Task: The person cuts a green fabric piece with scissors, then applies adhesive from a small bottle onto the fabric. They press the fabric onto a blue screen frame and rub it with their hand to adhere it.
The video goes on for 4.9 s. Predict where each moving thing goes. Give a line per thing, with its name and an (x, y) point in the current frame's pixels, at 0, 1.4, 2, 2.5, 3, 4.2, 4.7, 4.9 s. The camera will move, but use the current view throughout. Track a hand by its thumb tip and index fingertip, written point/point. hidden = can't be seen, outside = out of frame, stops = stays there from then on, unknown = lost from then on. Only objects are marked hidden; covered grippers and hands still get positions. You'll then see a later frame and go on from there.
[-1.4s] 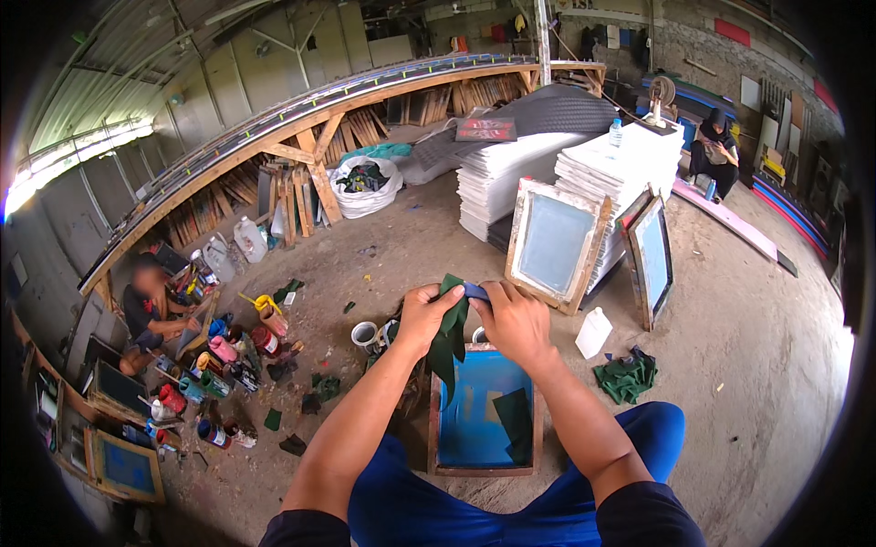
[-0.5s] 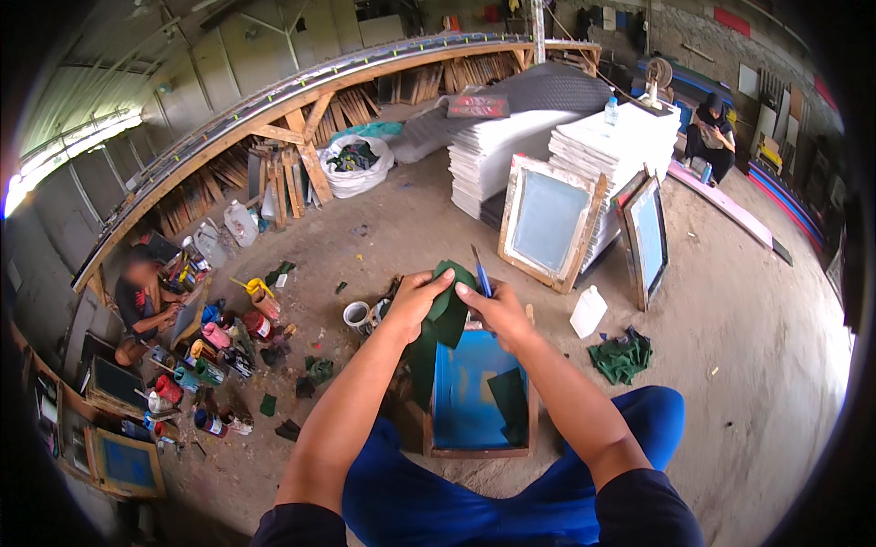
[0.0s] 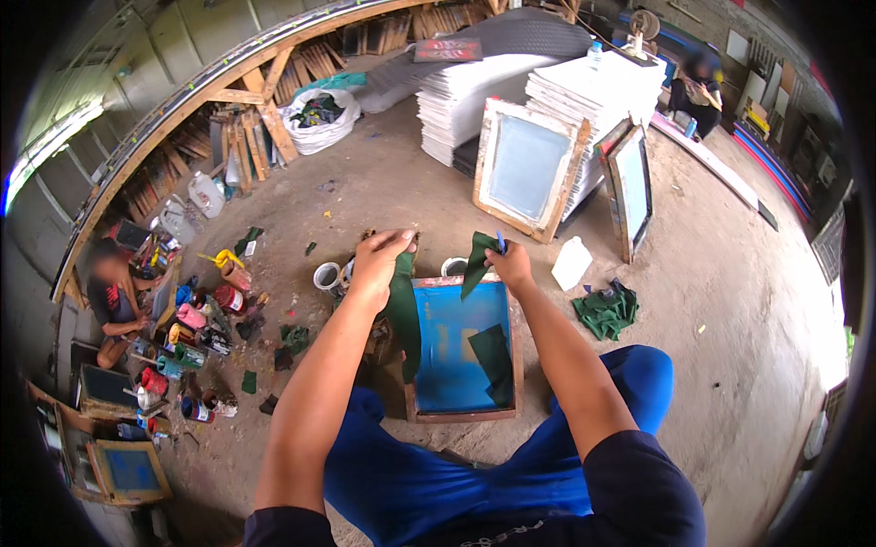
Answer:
blue utility knife: (501, 245) (492, 210) (486, 198) (418, 251) (406, 252) (432, 237) (438, 237) (461, 216)
long green fabric strip: (404, 301) (452, 260) (402, 267) (370, 269) (377, 276) (389, 278) (390, 287) (383, 295)
small green fabric piece: (478, 261) (575, 257) stops
left hand: (411, 234)/(411, 233) (454, 232)/(442, 178) (394, 242)/(401, 246) (345, 224)/(360, 228) (358, 227)/(372, 231) (410, 245)/(408, 253) (415, 253)/(408, 261) (408, 260)/(399, 266)
right hand: (487, 253)/(492, 253) (467, 212)/(467, 219) (465, 200)/(472, 206) (427, 259)/(424, 236) (433, 263)/(399, 240) (430, 250)/(440, 229) (437, 253)/(446, 232) (467, 220)/(476, 205)

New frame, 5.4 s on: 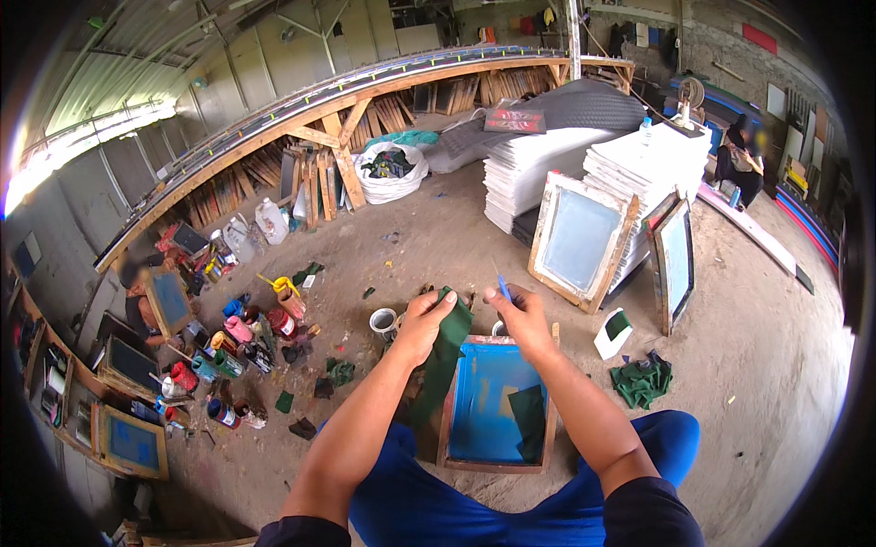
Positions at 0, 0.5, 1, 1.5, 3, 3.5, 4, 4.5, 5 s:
blue utility knife: (504, 290) (488, 300) (486, 305) (487, 305) (505, 304) (499, 296) (583, 243) (494, 298) (495, 302)
long green fabric strip: (446, 339) (450, 334) (443, 333) (452, 329) (472, 336) (464, 332) (437, 359) (441, 337) (439, 341)
left hand: (452, 294)/(462, 302) (427, 274)/(443, 286) (423, 274)/(443, 283) (447, 281)/(448, 307) (473, 305)/(477, 312) (483, 302)/(480, 316) (457, 323)/(450, 327) (439, 288)/(452, 305) (437, 287)/(450, 307)
right hand: (489, 290)/(492, 303) (482, 303)/(494, 296) (485, 312)/(496, 301) (485, 313)/(496, 306) (501, 308)/(508, 299) (498, 304)/(512, 297) (566, 244)/(580, 253) (493, 302)/(503, 298) (494, 309)/(504, 301)

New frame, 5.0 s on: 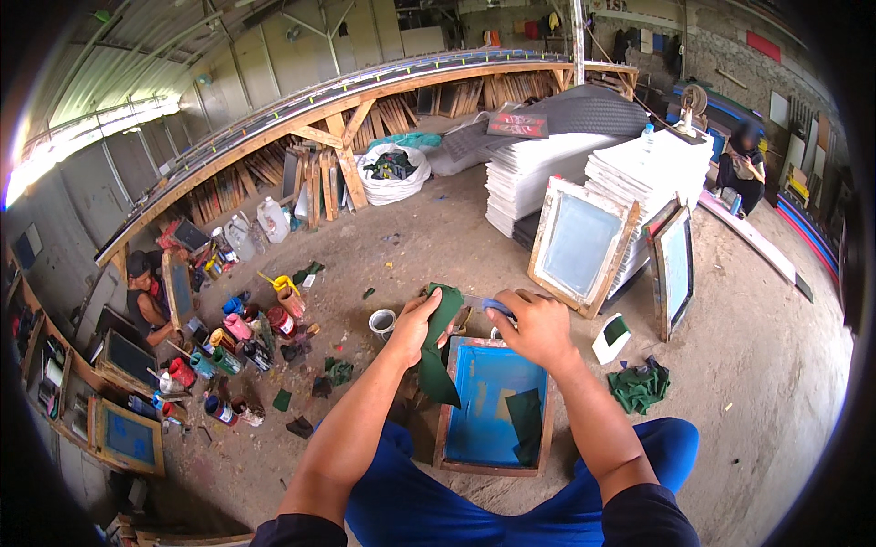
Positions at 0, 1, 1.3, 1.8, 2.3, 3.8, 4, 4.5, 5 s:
blue utility knife: (494, 305) (506, 297) (504, 301) (492, 303) (497, 305) (483, 323) (490, 306) stops
long green fabric strip: (438, 342) (454, 344) (458, 343) (470, 351) (459, 350) (457, 340) (461, 338) (458, 345) (461, 338)
left hand: (437, 288)/(450, 309) (465, 301)/(468, 300) (463, 300)/(469, 310) (463, 301)/(478, 309) (441, 288)/(455, 299) (446, 296)/(456, 305) (449, 291)/(460, 298) (466, 298)/(469, 305) (476, 310)/(473, 318)
right hand: (494, 311)/(503, 304) (483, 303)/(495, 308) (482, 307)/(492, 316) (479, 308)/(471, 311) (498, 309)/(506, 305) (481, 329)/(486, 318) (486, 314)/(489, 304) (494, 308)/(499, 298) (491, 310)/(496, 301)

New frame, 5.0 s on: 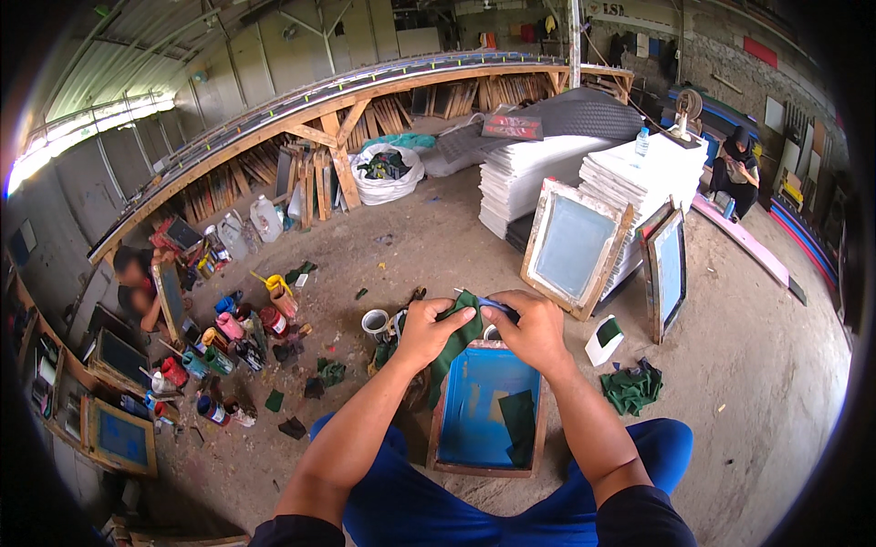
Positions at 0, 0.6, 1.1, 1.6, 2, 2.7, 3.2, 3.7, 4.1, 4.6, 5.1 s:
blue utility knife: (490, 305) (581, 251) (523, 302) (582, 285) (619, 284) (644, 329) (562, 284) (536, 269) (486, 303) (471, 312) (482, 305)
long green fabric strip: (456, 339) (442, 358) (472, 347) (508, 344) (524, 341) (530, 340) (531, 314) (469, 326) (424, 325) (438, 321) (445, 324)
small green fabric piece: hidden hidden hidden (545, 298) (586, 296) (613, 335) (607, 327) stops
left hand: (470, 311)/(468, 319) (462, 333)/(453, 338) (484, 308)/(484, 318) (514, 302)/(499, 323) (531, 309)/(517, 329) (527, 313)/(517, 330) (532, 282)/(538, 295) (470, 312)/(474, 318) (414, 278)/(424, 285) (429, 282)/(435, 297) (449, 292)/(444, 282)
right hand: (486, 311)/(491, 302) (576, 248)/(579, 253) (499, 301)/(498, 309) (563, 281)/(562, 287) (605, 279)/(603, 285) (637, 329)/(643, 333) (540, 292)/(542, 298) (517, 266)/(519, 274) (489, 313)/(494, 307) (477, 323)/(463, 293) (485, 316)/(475, 293)

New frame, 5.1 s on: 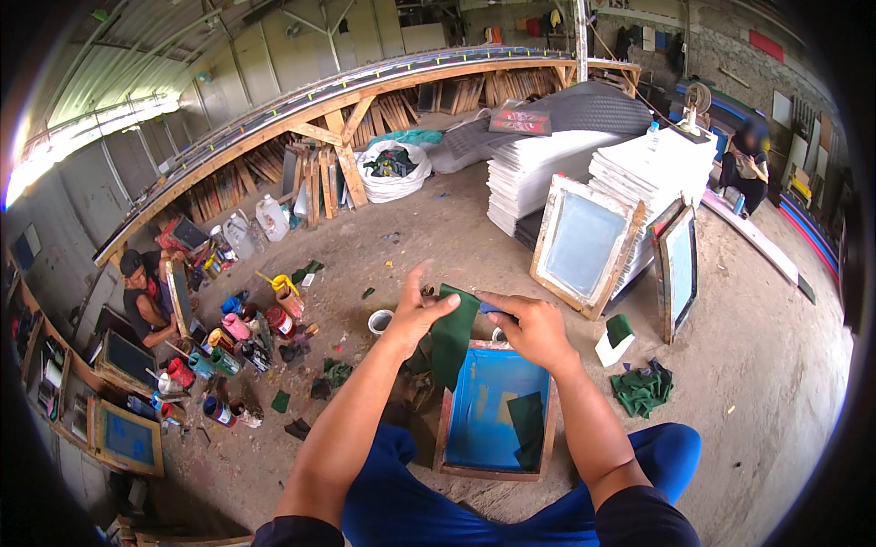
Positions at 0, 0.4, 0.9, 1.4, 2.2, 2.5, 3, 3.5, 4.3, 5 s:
blue utility knife: (490, 309) (489, 313) (501, 302) (500, 303) (484, 318) (493, 312) (493, 313) (499, 309) (503, 314) (508, 307)
long green fabric strip: (452, 328) (458, 328) (462, 316) (463, 318) (457, 329) (466, 328) (465, 316) (462, 327) (467, 337) (459, 325)
left hand: (455, 295)/(450, 284) (456, 295)/(460, 301) (463, 297)/(468, 302) (461, 296)/(457, 279) (455, 297)/(449, 282) (459, 295)/(450, 275) (477, 311)/(475, 295) (480, 313)/(477, 311) (483, 325)/(485, 320) (453, 289)/(467, 296)
right hand: (493, 320)/(482, 296) (492, 324)/(479, 292) (493, 312)/(489, 276) (498, 315)/(491, 283) (489, 327)/(476, 303) (493, 321)/(482, 296) (491, 321)/(480, 297) (495, 317)/(500, 306) (504, 325)/(506, 309) (486, 316)/(493, 317)

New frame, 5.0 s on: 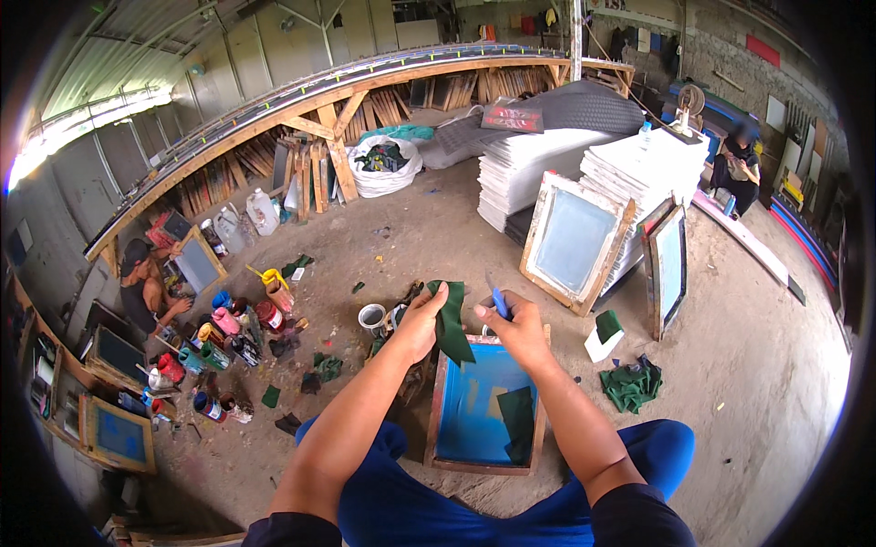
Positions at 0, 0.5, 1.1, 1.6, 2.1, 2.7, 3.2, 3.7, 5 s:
blue utility knife: (500, 301) (509, 301) (510, 299) (489, 310) (477, 319) (482, 310) (484, 309) (491, 312) (496, 309)
long green fabric strip: (450, 319) (467, 331) (472, 321) (441, 312) (447, 313) (459, 319) (464, 317) (464, 324) (455, 323)
left hand: (445, 282)/(458, 290) (466, 292)/(472, 300) (453, 286)/(467, 299) (431, 273)/(440, 289) (437, 276)/(446, 294) (452, 279)/(460, 294) (468, 297)/(468, 301) (477, 308)/(478, 314) (464, 309)/(467, 306)
right hand: (478, 309)/(484, 310) (484, 302)/(487, 308) (496, 303)/(510, 304) (489, 317)/(498, 309) (476, 326)/(487, 319) (484, 320)/(482, 292) (483, 320)/(481, 297) (489, 317)/(493, 311) (474, 311)/(484, 320)

